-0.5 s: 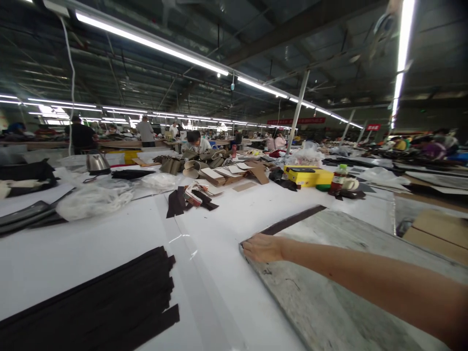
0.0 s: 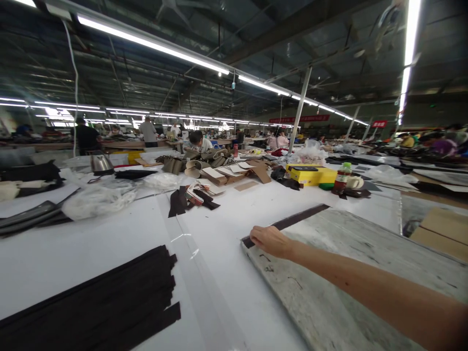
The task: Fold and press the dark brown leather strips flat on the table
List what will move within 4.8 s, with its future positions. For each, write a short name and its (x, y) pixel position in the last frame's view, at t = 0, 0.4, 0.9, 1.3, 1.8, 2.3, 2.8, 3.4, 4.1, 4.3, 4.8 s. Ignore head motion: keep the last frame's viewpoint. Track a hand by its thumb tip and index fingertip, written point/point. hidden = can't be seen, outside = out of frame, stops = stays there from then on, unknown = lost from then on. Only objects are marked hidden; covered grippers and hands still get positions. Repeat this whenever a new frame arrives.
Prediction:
right hand: (251, 241)/(254, 239) (274, 253)/(268, 252) (276, 260)/(269, 257) (277, 261)/(271, 258) (277, 260)/(272, 258) (278, 261)/(272, 258) (277, 261)/(272, 259) (278, 260)/(267, 250) (276, 260)/(267, 253) stops

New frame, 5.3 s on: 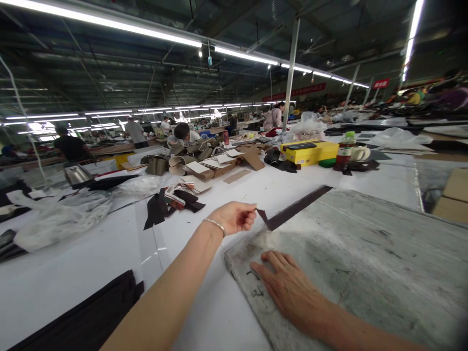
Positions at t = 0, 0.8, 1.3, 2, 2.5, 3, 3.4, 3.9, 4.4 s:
dark brown leather strip: (304, 191) (334, 147) (330, 125) (249, 138) (91, 157) hidden hidden hidden hidden
right hand: (268, 279)/(252, 270) (269, 281)/(262, 274) (269, 282)/(265, 275) (257, 309)/(254, 294) unknown

